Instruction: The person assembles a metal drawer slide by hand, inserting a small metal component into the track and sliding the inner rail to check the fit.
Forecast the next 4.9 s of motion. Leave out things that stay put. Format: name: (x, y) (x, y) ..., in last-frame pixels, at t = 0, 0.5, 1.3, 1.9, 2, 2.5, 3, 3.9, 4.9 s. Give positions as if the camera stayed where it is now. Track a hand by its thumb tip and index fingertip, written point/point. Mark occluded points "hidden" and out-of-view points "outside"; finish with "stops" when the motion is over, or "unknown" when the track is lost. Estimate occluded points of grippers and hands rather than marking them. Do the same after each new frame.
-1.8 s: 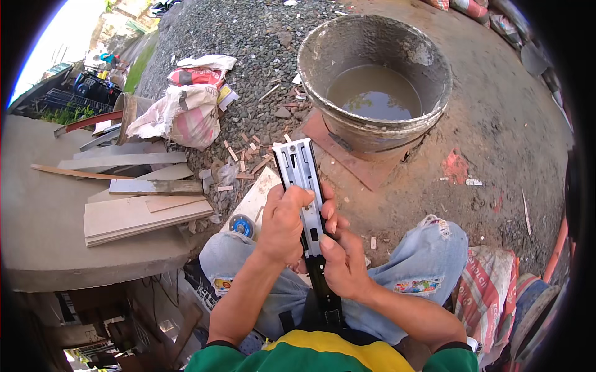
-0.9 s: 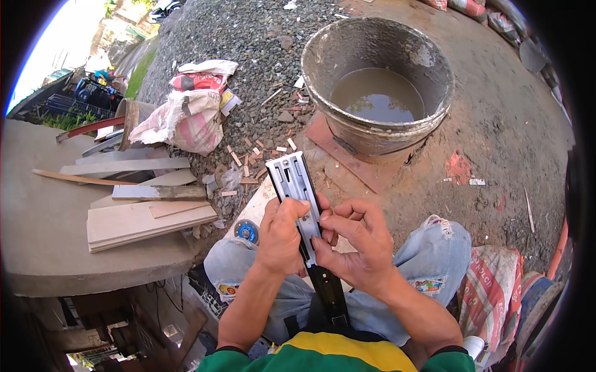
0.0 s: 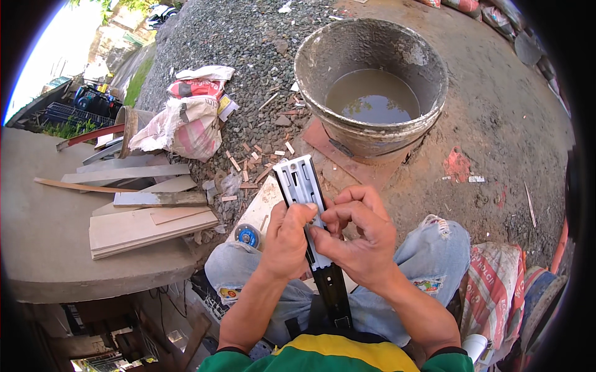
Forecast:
left hand: (307, 204)/(329, 207) (309, 203)/(326, 204) (308, 201)/(329, 206) (304, 199)/(327, 206) (304, 199)/(328, 207) (303, 201)/(324, 210) (296, 199)/(317, 200) (294, 201)/(313, 198) (291, 201)/(310, 196)
right hand: (316, 231)/(325, 216) (324, 226)/(328, 215) (318, 242)/(321, 217) (319, 244)/(316, 217) (319, 242)/(317, 214) (320, 241)/(329, 209) (309, 236)/(313, 219) (308, 229)/(312, 216) (303, 243)/(312, 206)

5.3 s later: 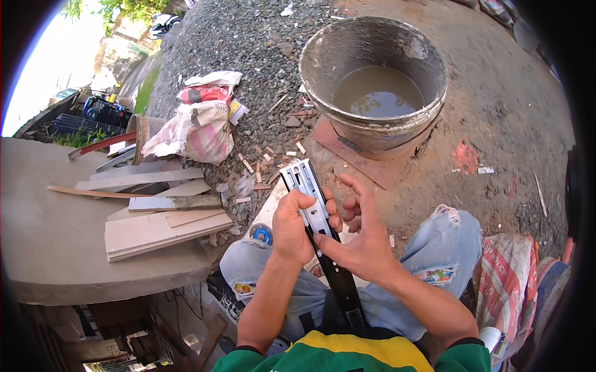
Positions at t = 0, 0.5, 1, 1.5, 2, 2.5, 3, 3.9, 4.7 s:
left hand: (303, 197)/(324, 193) (304, 202)/(330, 190) (313, 205)/(335, 186) (303, 206)/(330, 191) (302, 201)/(328, 190) (303, 201)/(329, 188) (311, 200)/(334, 190) (307, 202)/(326, 196) (308, 201)/(328, 195)
right hand: (324, 239)/(345, 181) (332, 241)/(317, 199) (334, 241)/(328, 216) (325, 239)/(324, 218) (322, 236)/(317, 211) (322, 234)/(317, 210) (322, 231)/(330, 219) (322, 225)/(324, 210) (321, 224)/(324, 212)

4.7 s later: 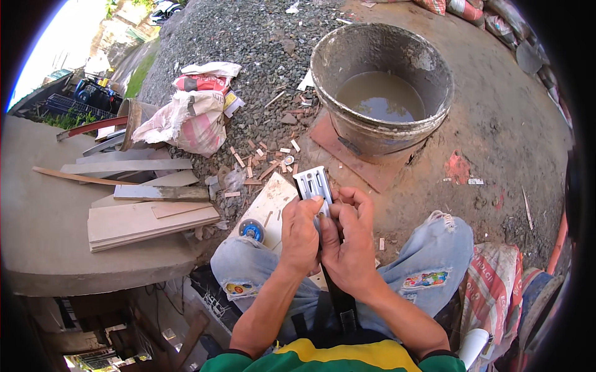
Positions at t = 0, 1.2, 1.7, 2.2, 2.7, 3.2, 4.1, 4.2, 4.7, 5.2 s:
black and silver metal drawer slide: (329, 246) (327, 248) (325, 249) (319, 249) (317, 247) (315, 247) (307, 244) (304, 243) (300, 245) (305, 244)
left hand: (313, 199)/(331, 194) (308, 194)/(327, 193) (303, 193)/(323, 194) (292, 207)/(314, 204) (291, 202)/(315, 202) (288, 199)/(315, 201) (281, 204)/(308, 205) (280, 204)/(307, 207) (273, 202)/(295, 209) (285, 196)/(304, 202)
right hand: (324, 223)/(328, 211) (323, 220)/(323, 215) (317, 221)/(320, 210) (316, 237)/(321, 224) (312, 240)/(316, 215) (311, 236)/(313, 218) (304, 247)/(308, 221) (302, 247)/(306, 222) (316, 240)/(330, 211) (298, 220)/(303, 203)

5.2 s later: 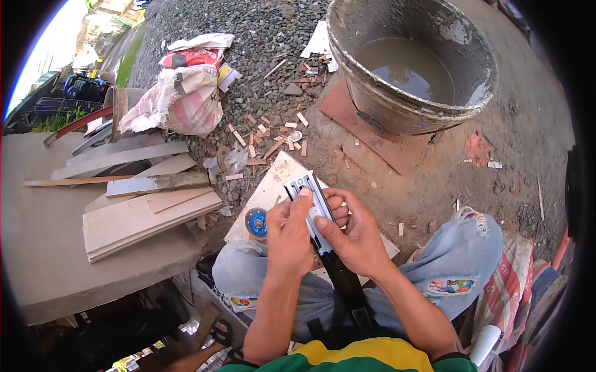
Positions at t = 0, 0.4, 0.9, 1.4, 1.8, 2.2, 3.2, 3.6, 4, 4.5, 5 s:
left hand: (301, 190)/(324, 195) (307, 187)/(328, 194) stops
right hand: (318, 220)/(322, 196) (320, 215)/(324, 198) (321, 212)/(327, 199) (321, 211)/(328, 204) (321, 212)/(331, 207) (322, 212)/(334, 209) (323, 216)/(329, 203) (324, 217)/(329, 199) (326, 214)/(332, 200) (325, 214)/(333, 205) (324, 218)/(329, 199)

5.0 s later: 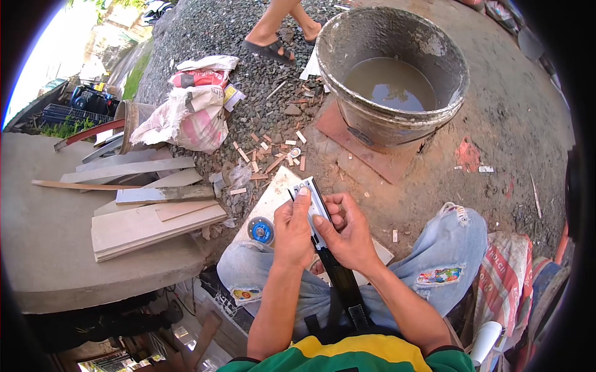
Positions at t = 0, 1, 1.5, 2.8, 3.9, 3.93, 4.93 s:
black and silver metal drawer slide: (327, 250) (328, 251) (328, 249) (344, 247) (357, 220) (357, 221) (353, 228)
left hand: (302, 190)/(323, 201) (306, 189)/(324, 198) (307, 188)/(324, 195) (330, 183)/(346, 190) (349, 125)/(363, 142) (348, 125)/(364, 140) (343, 160)/(350, 154)
right hand: (317, 217)/(322, 202) (317, 218)/(315, 200) (317, 217)/(316, 196) (342, 209)/(344, 201) (367, 150)/(337, 184) (364, 153)/(338, 184) (340, 182)/(330, 192)

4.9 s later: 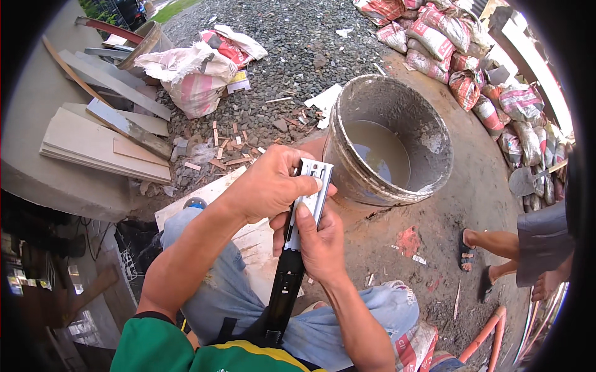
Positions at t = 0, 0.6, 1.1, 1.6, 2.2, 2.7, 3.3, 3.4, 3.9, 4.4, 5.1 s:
black and silver metal drawer slide: (293, 248) (287, 249) (286, 250) (285, 250) (281, 246) (283, 247) (276, 254) (274, 256) (270, 256) stops
left hand: (314, 188)/(322, 187) (307, 189)/(316, 183) (278, 126)/(284, 117) (266, 114)/(273, 98) (286, 202)/(289, 192) (282, 207)/(285, 196) (264, 210)/(268, 196) (260, 209)/(264, 197) (261, 206)/(260, 197) (256, 209)/(260, 199) (252, 207)/(255, 198)
right hand: (304, 204)/(288, 208) (296, 209)/(282, 206) (292, 210)/(280, 204) (293, 209)/(281, 203) (285, 207)/(274, 200) (280, 208)/(269, 200) (268, 212)/(260, 208) (267, 213)/(259, 209) (264, 213)/(254, 208) (261, 214)/(251, 209) (258, 216)/(248, 210)

